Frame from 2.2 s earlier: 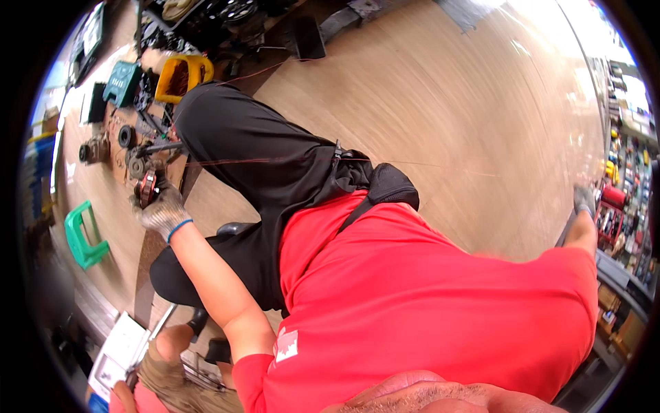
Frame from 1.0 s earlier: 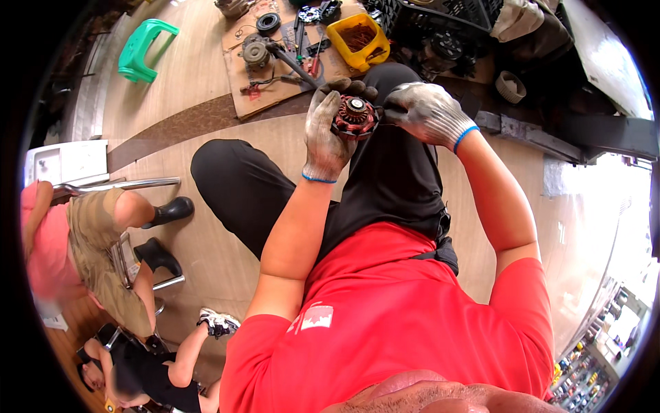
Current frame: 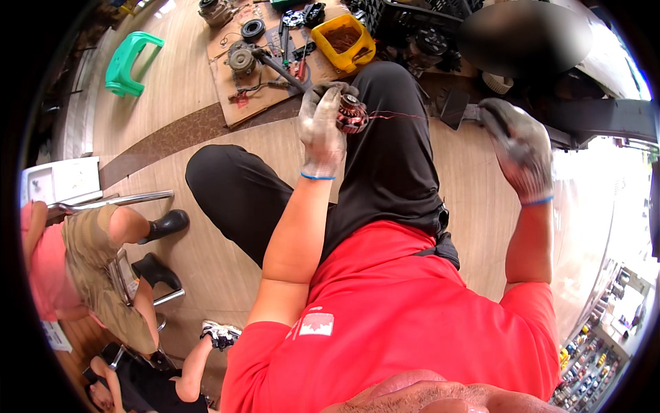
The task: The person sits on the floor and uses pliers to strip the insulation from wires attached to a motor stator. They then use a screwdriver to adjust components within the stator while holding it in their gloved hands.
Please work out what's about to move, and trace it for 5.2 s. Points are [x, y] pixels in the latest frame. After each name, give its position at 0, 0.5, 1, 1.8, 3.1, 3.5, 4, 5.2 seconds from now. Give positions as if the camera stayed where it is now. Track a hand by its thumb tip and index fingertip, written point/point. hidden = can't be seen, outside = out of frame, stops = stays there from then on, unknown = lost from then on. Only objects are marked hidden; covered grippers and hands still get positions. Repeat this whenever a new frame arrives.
copper-wound motor stator: [350, 114] [336, 107] [357, 115] [332, 108] [351, 121] [357, 118] [356, 119] [370, 123]
thin copper wire strand: [404, 116] [414, 146] [415, 159] [395, 128] [385, 123] [386, 136] [414, 129] [397, 138]
left hand: [325, 89]/[338, 87] [305, 95]/[323, 94] [324, 94]/[347, 89] [302, 94]/[325, 92] [318, 97]/[343, 91] [327, 96]/[344, 92] [328, 95]/[348, 94] [340, 101]/[359, 96]
right hand: [483, 118]/[485, 108] [489, 231]/[489, 229] [513, 207]/[508, 197] [466, 179]/[465, 170] [388, 149]/[393, 128] [407, 164]/[400, 150] [470, 142]/[471, 131] [399, 156]/[398, 145]

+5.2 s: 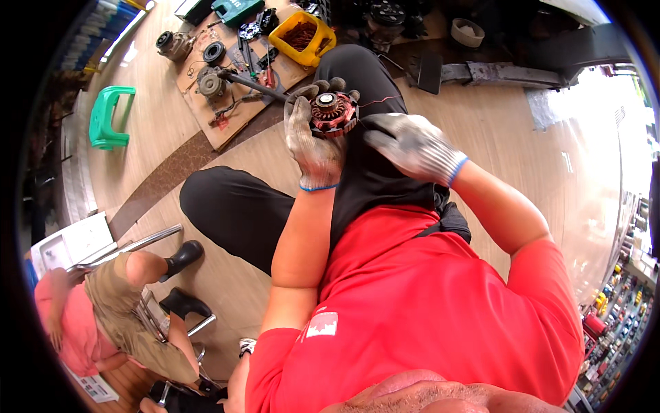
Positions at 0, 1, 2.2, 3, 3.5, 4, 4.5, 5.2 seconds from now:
copper-wound motor stator: [332, 113] [302, 105] [323, 108] [328, 111] [332, 106] [325, 105] [329, 106] [324, 108]
thin copper wire strand: [366, 119] [402, 162] [352, 145] [391, 107] [388, 136] [410, 136] [393, 130] [363, 114]
left hand: [296, 100]/[313, 89] [271, 97]/[292, 85] [288, 100]/[300, 88] [294, 94]/[313, 82] [298, 95]/[303, 89] [290, 100]/[303, 94] [292, 98]/[307, 85] [286, 101]/[301, 87]
right hand: [372, 137]/[371, 125] [517, 267]/[522, 261] [385, 167]/[388, 156] [454, 70]/[457, 61] [453, 198]/[451, 188] [491, 199]/[491, 195] [498, 279]/[495, 274] [391, 138]/[379, 127]

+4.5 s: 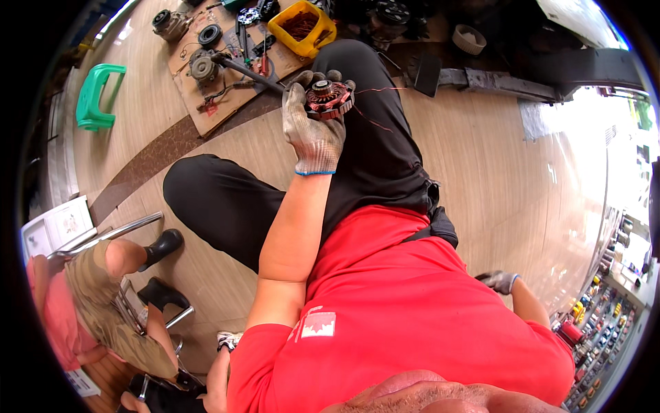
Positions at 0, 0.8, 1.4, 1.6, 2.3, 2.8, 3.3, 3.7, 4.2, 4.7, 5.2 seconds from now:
copper-wound motor stator: [328, 99] [324, 101] [325, 98] [314, 95] [324, 102] [322, 100] [328, 102] [319, 95] [326, 96] [337, 98] [353, 75]
thin copper wire strand: [384, 128] [361, 111] [378, 127] [361, 100] [362, 101] [360, 138] [381, 105] [390, 157] [377, 153] [384, 148] [382, 83]
left hand: [291, 88]/[308, 76] [284, 90]/[302, 78] [292, 88]/[305, 79] [278, 89]/[292, 78] [284, 89]/[307, 75] [284, 91]/[299, 78] [298, 85]/[307, 76] [283, 86]/[296, 78] [286, 86]/[306, 72] [285, 85]/[315, 66] [295, 76]/[322, 60]
right hand: [480, 283]/[477, 278] [388, 138]/[376, 126] [478, 270]/[476, 270] [491, 238]/[484, 231] [366, 113]/[372, 107] [398, 164]/[399, 154] [475, 119]/[474, 106] [480, 218]/[479, 214] [483, 264]/[482, 258] [366, 116]/[355, 74] [377, 85]/[363, 55]

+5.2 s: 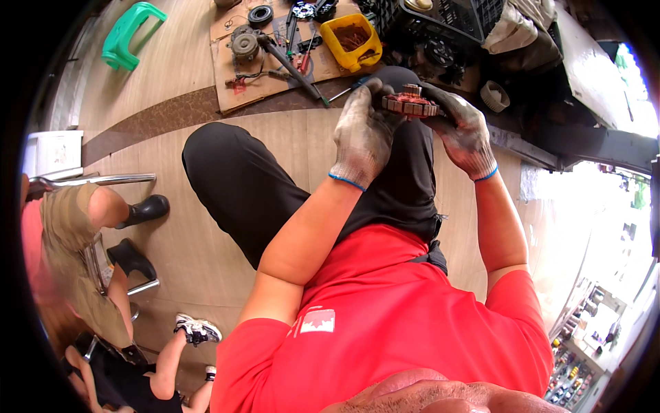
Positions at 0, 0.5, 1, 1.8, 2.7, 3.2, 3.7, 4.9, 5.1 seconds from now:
copper-wound motor stator: [408, 104] [391, 111] [386, 102] [408, 118] [388, 107] [398, 114] [391, 118] [357, 101] [370, 106]
thin copper wire strand: [431, 120] [407, 83] [404, 133] [448, 138] [439, 147] [421, 154] [412, 133] [374, 157] [389, 143]
left hand: [356, 86]/[383, 80] [348, 89]/[386, 88] [347, 88]/[371, 82] [378, 98]/[390, 88] [365, 91]/[374, 84] [378, 98]/[385, 86] [373, 96]/[379, 86] [348, 85]/[343, 80] [358, 92]/[353, 84]
right hand: [426, 121]/[424, 90] [418, 119]/[420, 86] [416, 159]/[413, 142] [471, 153]/[461, 145] [485, 192]/[484, 187] [470, 166]/[477, 142] [423, 137]/[423, 130] [503, 327]/[509, 322] [512, 272]/[515, 264]

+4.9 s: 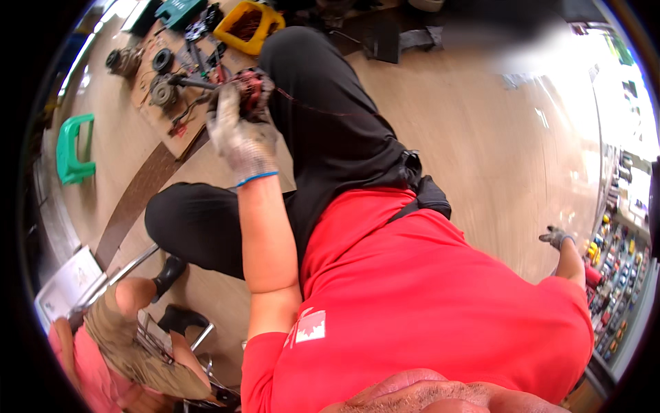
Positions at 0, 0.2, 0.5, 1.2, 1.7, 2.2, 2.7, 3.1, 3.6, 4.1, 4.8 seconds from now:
copper-wound motor stator: [247, 93] [261, 90] [257, 92] [235, 103] [264, 92] [265, 96] [259, 93] [261, 93] [249, 89] [241, 89] [253, 91]
thin copper wire strand: [340, 114] [342, 95] [313, 96] [321, 89] [349, 103] [295, 86] [313, 109] [314, 71] [331, 126] [368, 96] [287, 90]
left hand: [228, 87]/[225, 84] [240, 87]/[233, 83] [235, 89]/[228, 84] [203, 99]/[208, 87] [241, 86]/[246, 78] [242, 92]/[238, 85] [231, 91]/[231, 86] [246, 83]/[239, 83] [231, 84]/[227, 89] [219, 90]/[215, 88] [235, 92]/[224, 90]
right hand: [544, 231]/[548, 222] [529, 170]/[529, 160] [358, 89]/[347, 53] [525, 135]/[528, 136] [489, 162]/[492, 149] [303, 90]/[299, 71] [345, 112]/[344, 100] [394, 53]/[388, 37] [407, 186]/[402, 172] [505, 182]/[506, 180] [305, 90]/[300, 65]

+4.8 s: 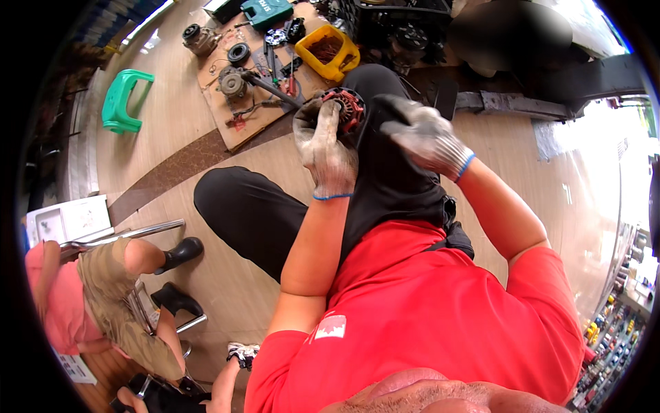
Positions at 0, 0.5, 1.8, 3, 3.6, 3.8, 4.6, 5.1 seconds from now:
copper-wound motor stator: [343, 110] [330, 108] [351, 116] [342, 106] [343, 110] [344, 110] [338, 111] [347, 113]
thin copper wire strand: [371, 119] [406, 124] [381, 125] [421, 130] [409, 131] [407, 139] [385, 99] [413, 127]
left hand: [329, 105]/[318, 101] [311, 100]/[304, 96] [340, 106]/[328, 96] [314, 100]/[323, 94] [322, 102]/[320, 97] [321, 104]/[318, 96] [319, 105]/[317, 96] [326, 106]/[323, 97]
right hand: [388, 124]/[385, 101] [490, 170]/[489, 167] [395, 136]/[394, 123] [494, 189]/[495, 186] [492, 256]/[493, 251] [507, 136]/[509, 120] [413, 103]/[411, 96] [501, 243]/[508, 233]

